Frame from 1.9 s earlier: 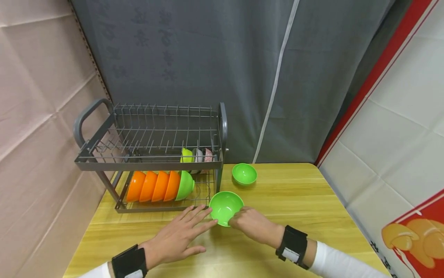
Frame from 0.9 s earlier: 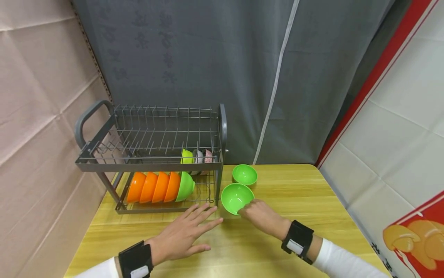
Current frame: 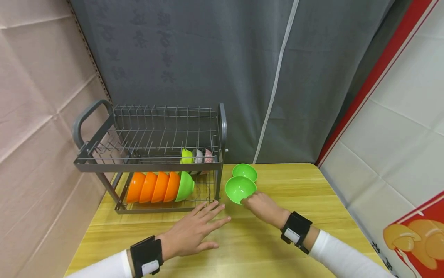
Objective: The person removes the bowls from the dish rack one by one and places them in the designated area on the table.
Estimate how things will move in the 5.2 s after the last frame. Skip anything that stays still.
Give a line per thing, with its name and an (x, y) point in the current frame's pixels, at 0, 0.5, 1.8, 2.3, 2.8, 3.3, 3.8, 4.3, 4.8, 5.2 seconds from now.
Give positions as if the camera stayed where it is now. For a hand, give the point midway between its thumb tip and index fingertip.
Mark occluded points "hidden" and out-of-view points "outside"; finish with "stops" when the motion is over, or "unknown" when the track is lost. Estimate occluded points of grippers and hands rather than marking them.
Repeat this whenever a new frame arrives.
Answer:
green plastic bowl: (241, 189) (243, 185) (246, 169) (245, 170) stops
right hand: (249, 209) (250, 204) (251, 184) (249, 183) (247, 184) (240, 182) (234, 190) (230, 198) (230, 207) (223, 217)

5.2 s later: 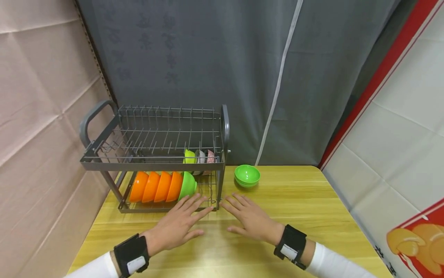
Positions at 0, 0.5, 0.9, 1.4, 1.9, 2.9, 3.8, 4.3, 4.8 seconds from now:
right hand: (224, 217) (217, 224) (213, 225) (209, 226) unknown

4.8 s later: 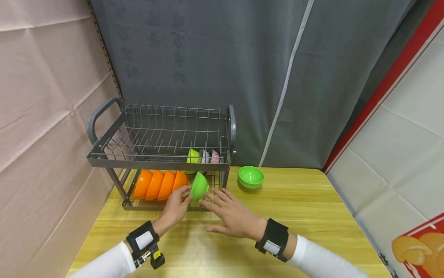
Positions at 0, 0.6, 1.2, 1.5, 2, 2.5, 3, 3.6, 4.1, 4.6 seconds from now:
green plastic bowl: (199, 187) (203, 194) (201, 199) (200, 200) (198, 203) (203, 205) (208, 207) (211, 211) stops
left hand: (196, 193) (199, 202) (200, 209) (200, 211) (197, 219) (201, 226) (203, 229) (204, 232) (205, 233) (206, 235)

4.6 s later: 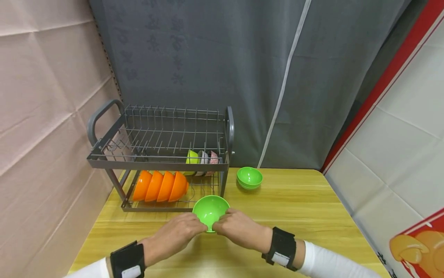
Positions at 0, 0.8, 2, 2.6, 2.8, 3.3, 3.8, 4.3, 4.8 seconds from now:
green plastic bowl: (211, 212) (215, 212) (229, 208) (239, 203) (241, 201) (248, 195) (251, 192) (253, 189) (255, 186)
left hand: (205, 235) (210, 239) (216, 241) (217, 240) (218, 240) (221, 238) (224, 237) (228, 235) (230, 234)
right hand: (221, 236) (224, 237) (239, 232) (247, 225) (250, 223) (253, 218) (255, 214) (256, 211) (258, 209)

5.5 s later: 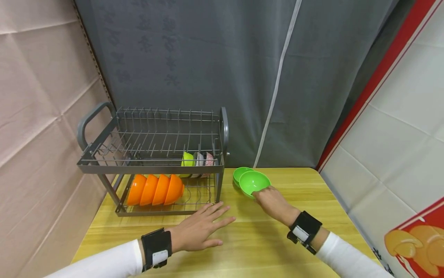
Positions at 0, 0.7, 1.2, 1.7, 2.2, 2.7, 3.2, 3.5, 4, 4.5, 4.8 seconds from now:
green plastic bowl: (254, 184) (252, 171) (247, 169) (246, 175) stops
right hand: (258, 204) (256, 187) (247, 182) (247, 187) (244, 183) (241, 187) (236, 199) (233, 208) (226, 216) (219, 222) (217, 224)

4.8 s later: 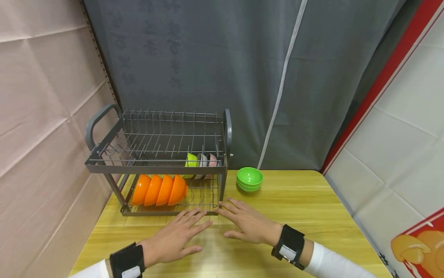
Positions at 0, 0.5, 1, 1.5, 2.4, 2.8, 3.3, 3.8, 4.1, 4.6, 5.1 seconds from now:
orange plastic bowl: (178, 190) (178, 190) (178, 190) (178, 190) (178, 190) (178, 190) (180, 188) (185, 189) (189, 190) (189, 191) (191, 193)
left hand: (209, 238) (204, 235) (200, 231) (193, 226) (175, 193) (174, 193) (174, 194) (179, 194) (182, 196) (183, 198) (186, 204)
right hand: (220, 224) (214, 226) (210, 228) (208, 229) (204, 227) (204, 227) unknown

